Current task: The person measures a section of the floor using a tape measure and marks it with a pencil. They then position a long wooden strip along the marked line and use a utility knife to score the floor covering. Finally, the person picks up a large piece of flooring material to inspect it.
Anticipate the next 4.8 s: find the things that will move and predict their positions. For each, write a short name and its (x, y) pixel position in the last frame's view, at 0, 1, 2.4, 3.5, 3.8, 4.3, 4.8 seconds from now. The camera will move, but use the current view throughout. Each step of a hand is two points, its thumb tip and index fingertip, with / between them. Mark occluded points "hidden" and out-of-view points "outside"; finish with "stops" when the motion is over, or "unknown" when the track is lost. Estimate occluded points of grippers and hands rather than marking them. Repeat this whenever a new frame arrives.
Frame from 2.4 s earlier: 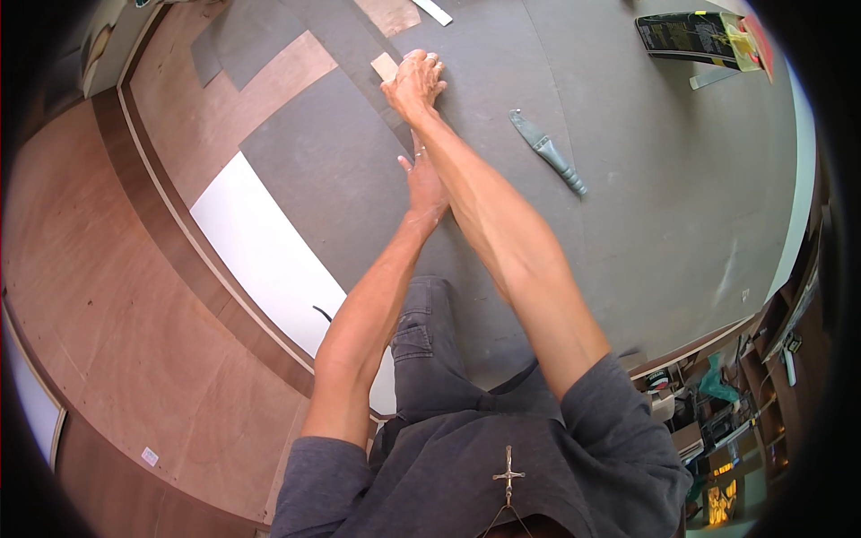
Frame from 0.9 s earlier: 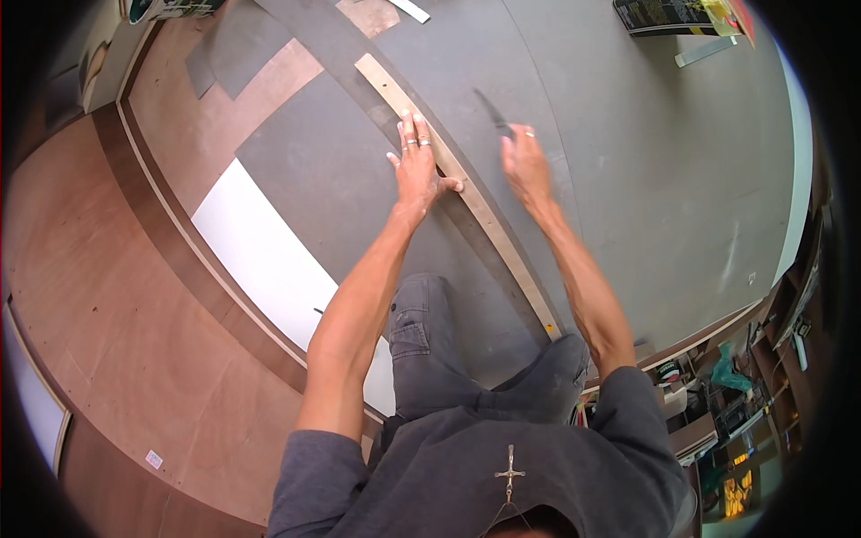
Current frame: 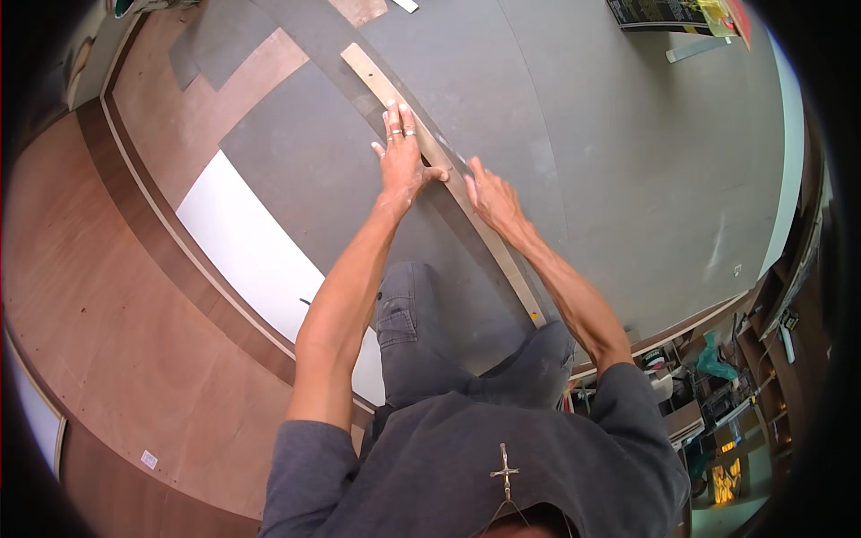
gray-green scoring knife: (461, 165) (399, 76) (557, 164) stops
left hand: (444, 180)/(403, 106) (446, 177)/(419, 109) (431, 148)/(417, 130) (445, 173)/(411, 111) (445, 176)/(409, 110) (444, 180)/(403, 106) (444, 178)/(400, 104)
right hand: (468, 179)/(472, 165) (401, 91)/(411, 87) (377, 90)/(395, 63) (360, 63)/(383, 33) (354, 61)/(376, 28) (402, 51)/(405, 35) (546, 194)/(556, 179)

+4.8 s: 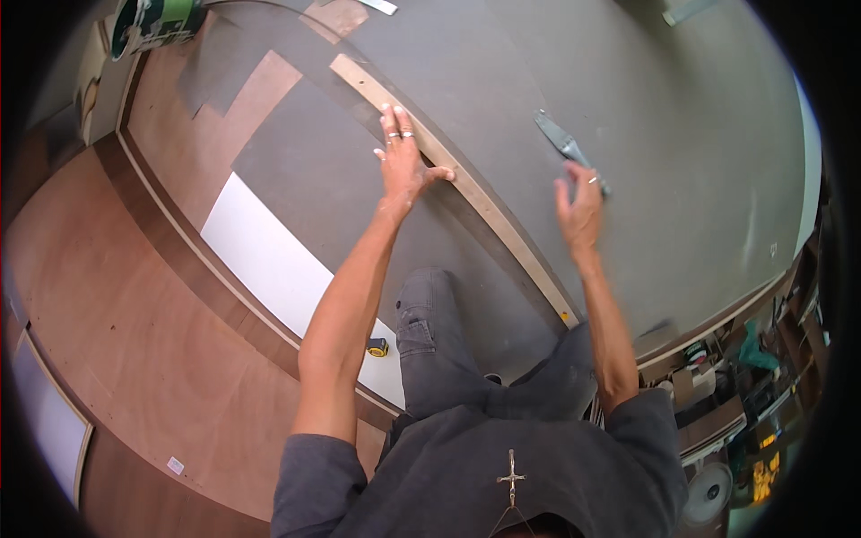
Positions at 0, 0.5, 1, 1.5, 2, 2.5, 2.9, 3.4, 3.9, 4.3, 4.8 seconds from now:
gray-green scoring knife: (569, 148) (573, 147) (409, 98) (377, 70) (382, 69) (531, 241) (502, 213) (480, 179) (556, 278) (478, 181) (493, 194)
left hand: (452, 179)/(396, 109) (454, 173)/(392, 104) (443, 172)/(395, 103) (447, 172)/(417, 114) (452, 170)/(421, 107) (452, 169)/(389, 102) (441, 166)/(380, 100) stops
right hand: (560, 183)/(569, 165) (583, 166)/(596, 145) (415, 112)/(425, 109) (383, 102)/(392, 80) (392, 90)/(397, 77) (536, 255)/(541, 250) (507, 230)/(513, 221) (488, 193)/(493, 187) (559, 291)/(565, 284) (488, 200)/(494, 191) (499, 209)/(505, 200)

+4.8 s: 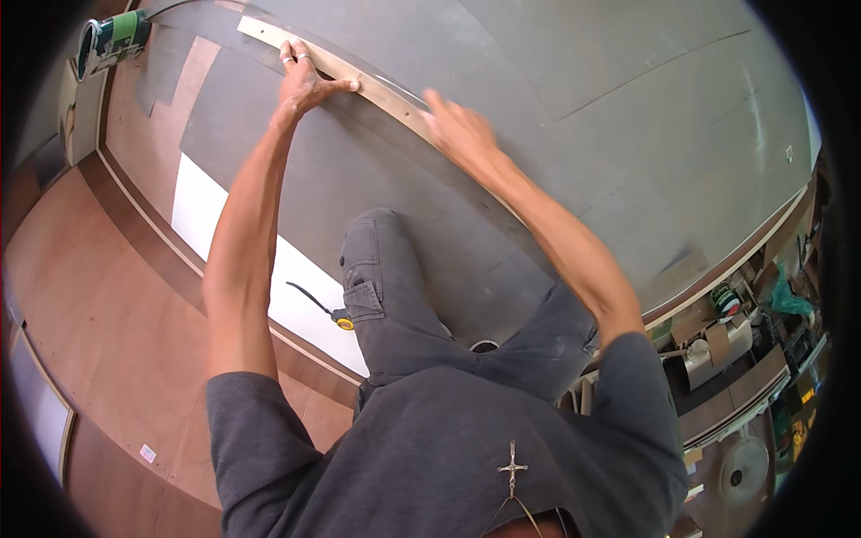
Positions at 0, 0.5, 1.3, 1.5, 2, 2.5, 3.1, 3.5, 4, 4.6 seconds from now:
gray-green scoring knife: (414, 100) (552, 162) (575, 121) stops
thin gray laminate offcut strip: (219, 3) (219, 3) (219, 3) (219, 3) (219, 3) (219, 3) outside (242, 3) outside outside
left hand: (360, 88)/(291, 42) (367, 88)/(297, 44) (355, 86)/(302, 42) (324, 66)/(322, 30) (328, 69)/(344, 43) (324, 70)/(340, 47) (350, 51)/(352, 35) (344, 69)/(356, 39) (331, 71)/(353, 31) (327, 72)/(347, 45)
right hand: (426, 116)/(433, 106) (543, 164)/(554, 152) (384, 105)/(396, 69) (386, 105)/(399, 70) (386, 109)/(397, 76) (385, 109)/(394, 77) (283, 37)/(303, 16) (280, 39)/(298, 21) (293, 0)/outside (390, 115)/(405, 78)

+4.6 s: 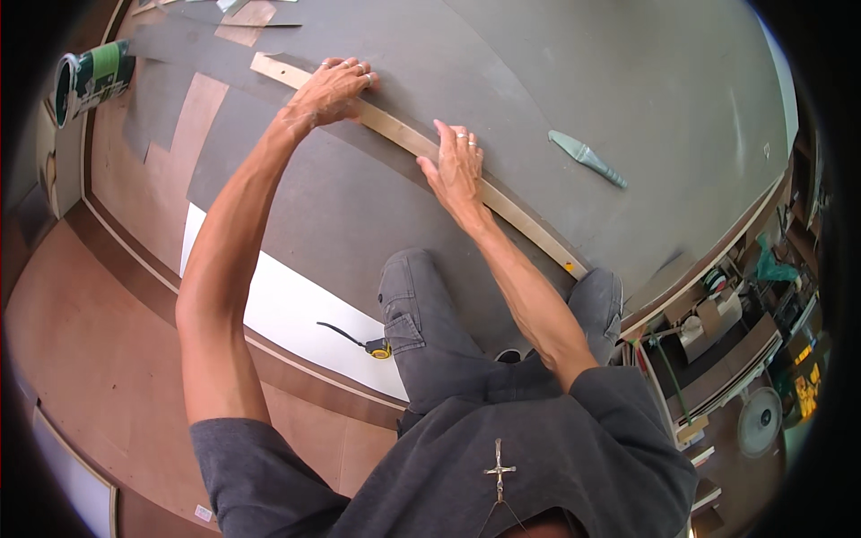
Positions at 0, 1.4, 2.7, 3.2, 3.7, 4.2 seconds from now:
gray-green scoring knife: (587, 157) (587, 157) (587, 157) (587, 157) (570, 153) (570, 155)
left hand: (352, 116)/(371, 87) (343, 120)/(364, 92) (479, 197)/(439, 155) (473, 197)/(435, 156) (489, 213)/(452, 173) (491, 214)/(457, 175)
right hand: (422, 160)/(437, 125) (457, 187)/(476, 159) (529, 212)/(530, 207) (626, 226)/(632, 219) (579, 167)/(584, 150) (581, 174)/(586, 156)

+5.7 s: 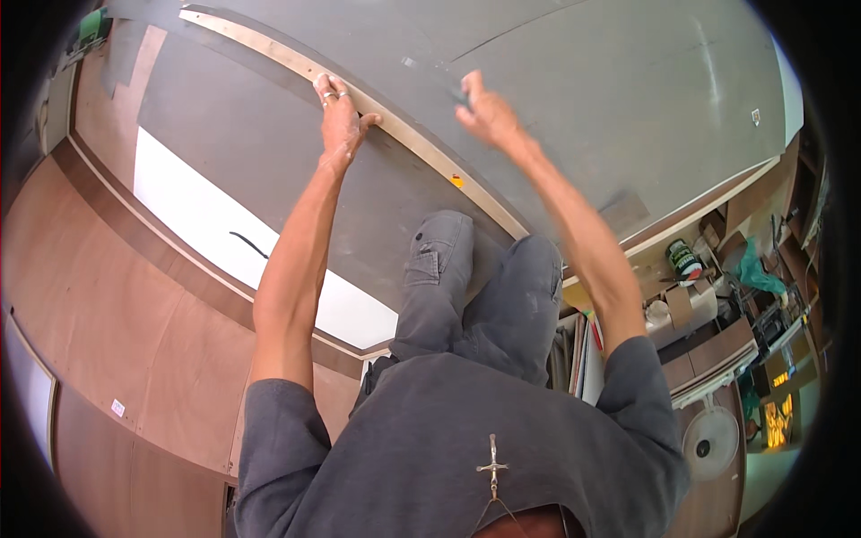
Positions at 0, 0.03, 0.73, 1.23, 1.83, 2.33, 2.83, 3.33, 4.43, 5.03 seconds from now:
gray-green scoring knife: (452, 90) (440, 100) (479, 185) (478, 187) (497, 204) (441, 152) (381, 96) (455, 160) (489, 178) (486, 182)
left hand: (369, 111)/(335, 75) (370, 114)/(334, 75) (372, 121)/(328, 81) (369, 118)/(325, 78) (367, 115)/(325, 76) (374, 120)/(330, 80) (379, 117)/(338, 77) (375, 116)/(336, 75) (471, 178)/(428, 138) (474, 184)/(429, 142)
right hand: (455, 106)/(466, 84) (444, 117)/(454, 96) (484, 198)/(484, 184) (487, 201)/(487, 189) (499, 212)/(500, 200) (450, 168)/(454, 159) (390, 110)/(395, 97) (462, 174)/(468, 163) (479, 186)/(493, 182) (476, 191)/(491, 184)

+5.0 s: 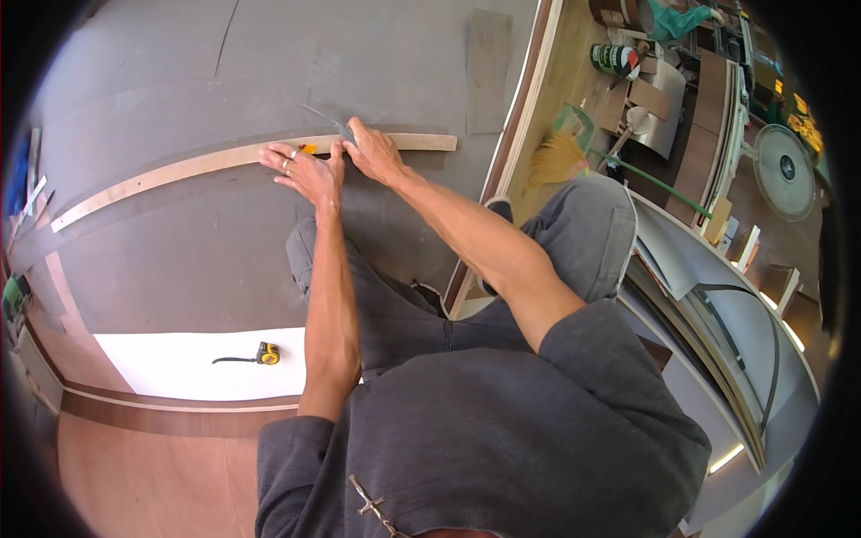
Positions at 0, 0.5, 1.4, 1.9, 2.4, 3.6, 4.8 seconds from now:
gray-green scoring knife: (340, 129) (412, 93) (460, 137) (364, 128) (465, 138) (482, 138) (327, 131)
right hand: (345, 145)/(354, 129) (421, 108)/(420, 93) (473, 145)/(472, 133) (380, 134)/(380, 123) (477, 146)/(475, 134) (493, 147)/(495, 137) (344, 138)/(344, 127)

